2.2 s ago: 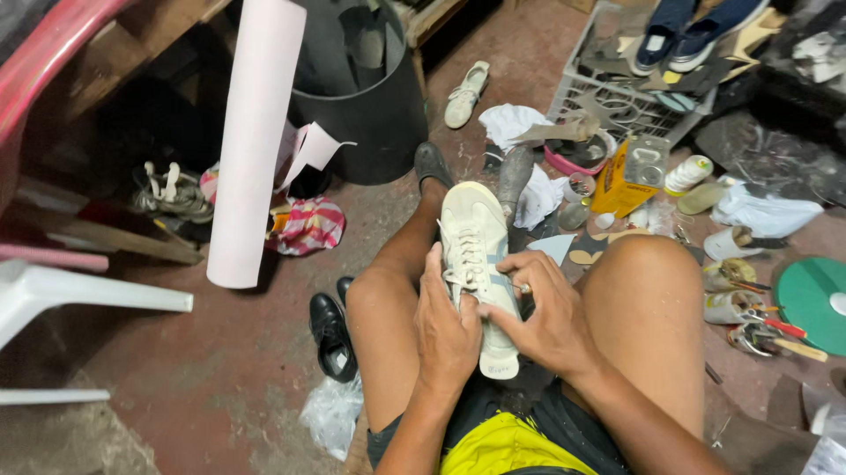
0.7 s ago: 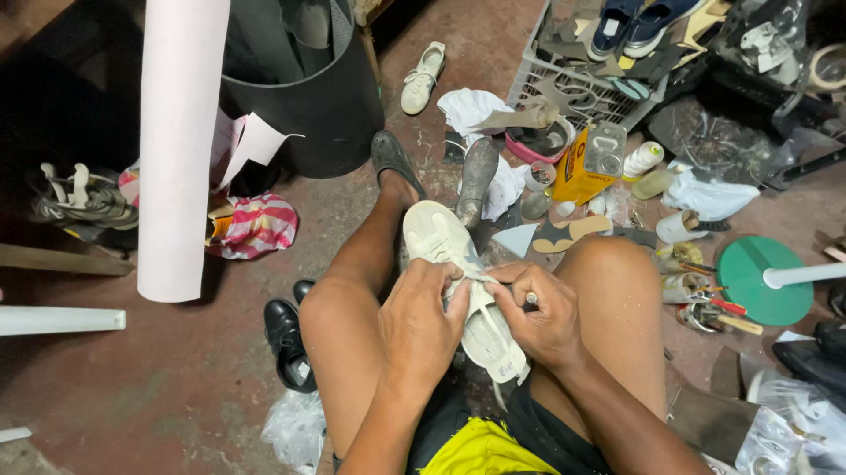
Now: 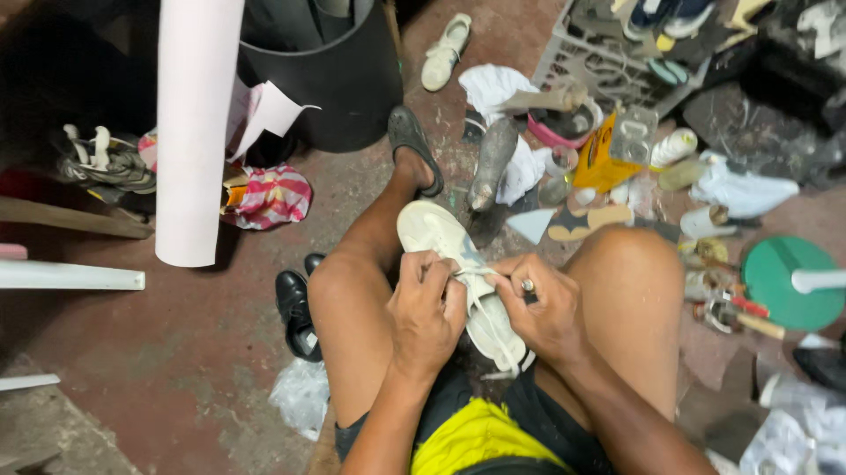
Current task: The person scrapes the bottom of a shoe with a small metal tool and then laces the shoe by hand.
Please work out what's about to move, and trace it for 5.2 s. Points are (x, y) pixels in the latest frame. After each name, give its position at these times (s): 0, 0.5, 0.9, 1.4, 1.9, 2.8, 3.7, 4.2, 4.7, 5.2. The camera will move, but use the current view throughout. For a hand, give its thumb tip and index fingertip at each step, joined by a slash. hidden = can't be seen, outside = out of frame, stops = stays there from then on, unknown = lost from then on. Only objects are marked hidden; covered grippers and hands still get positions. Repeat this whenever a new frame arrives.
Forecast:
cream sneaker with blue-grey stripes: (464, 282) (454, 287) (452, 279) (444, 276) (447, 266) (447, 250) (442, 269) (445, 271) (440, 280) (437, 282)
small metal awl with wooden handle: (529, 288) (527, 283) (526, 278) (512, 281) (516, 265) (511, 272) (514, 297) (495, 245) (491, 253) (497, 254)
left hand: (452, 279)/(452, 264) (449, 302)/(437, 306) (399, 277)/(380, 258) (434, 280)/(398, 243) (440, 290)/(401, 230) (462, 295)/(451, 296) (438, 284)/(436, 291) (427, 291)/(417, 289) (393, 298)/(380, 284) (393, 300)/(388, 296)
right hand: (492, 270)/(517, 282) (488, 277)/(518, 288) (488, 271)/(513, 282) (477, 278)/(505, 287) (484, 266)/(506, 273) (482, 260)/(503, 273) (477, 277)/(505, 288) (495, 256)/(464, 266) (486, 276)/(483, 282) (478, 283)/(487, 279)

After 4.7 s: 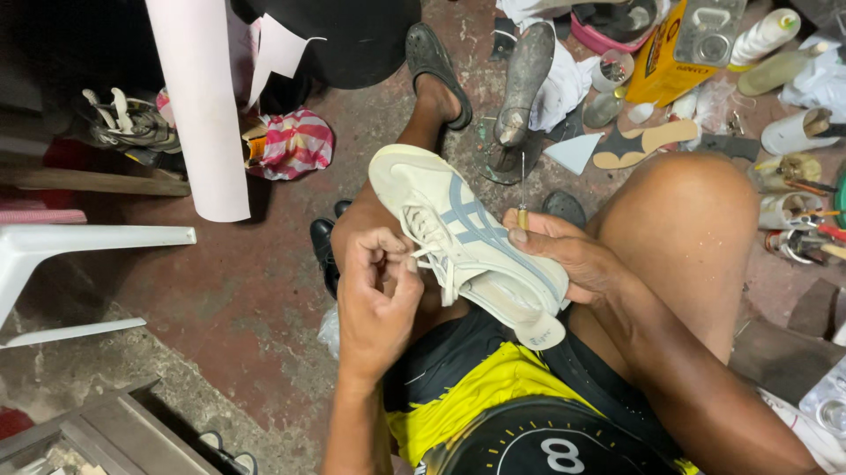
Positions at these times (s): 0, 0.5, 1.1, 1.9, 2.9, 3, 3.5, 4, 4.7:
cream sneaker with blue-grey stripes: (463, 240) (459, 242) (484, 256) (482, 216) (463, 217) (471, 216) (474, 232) (464, 225) (472, 204)
small metal awl with wooden handle: (522, 208) (528, 210) (554, 209) (547, 201) (551, 224) (558, 231) (546, 243) (534, 227) (560, 220)
left hand: (410, 260)/(396, 246) (410, 262)/(404, 259) (411, 286)/(402, 274) (467, 275)/(418, 211) (459, 255)/(418, 194) (458, 265)/(417, 192) (471, 226)/(454, 215) (439, 217)/(429, 214) (432, 228)/(423, 210)
right hand: (515, 235)/(511, 241) (505, 243)/(515, 237) (528, 243)/(547, 237) (534, 223)/(529, 227) (517, 224)/(543, 228) (519, 219)/(547, 229) (511, 227)/(541, 238) (503, 223)/(523, 227) (523, 208)/(551, 226)

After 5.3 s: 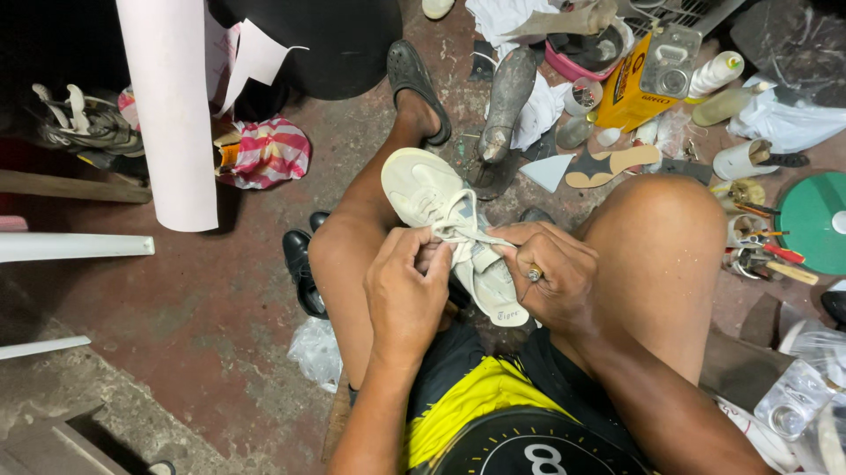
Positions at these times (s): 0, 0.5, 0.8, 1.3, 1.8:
cream sneaker with blue-grey stripes: (457, 234) (455, 243) (440, 236) (434, 256) (438, 251)
small metal awl with wooden handle: (534, 274) (543, 241) (517, 268) (509, 253) (524, 265)
left hand: (449, 248)/(438, 241) (448, 256)/(437, 251) (437, 259)/(433, 243) (425, 266)/(405, 253) (445, 268)/(423, 252)
right hand: (501, 246)/(529, 267) (507, 230)/(528, 243) (478, 244)/(510, 261) (487, 240)/(502, 247) (490, 245)/(516, 262)

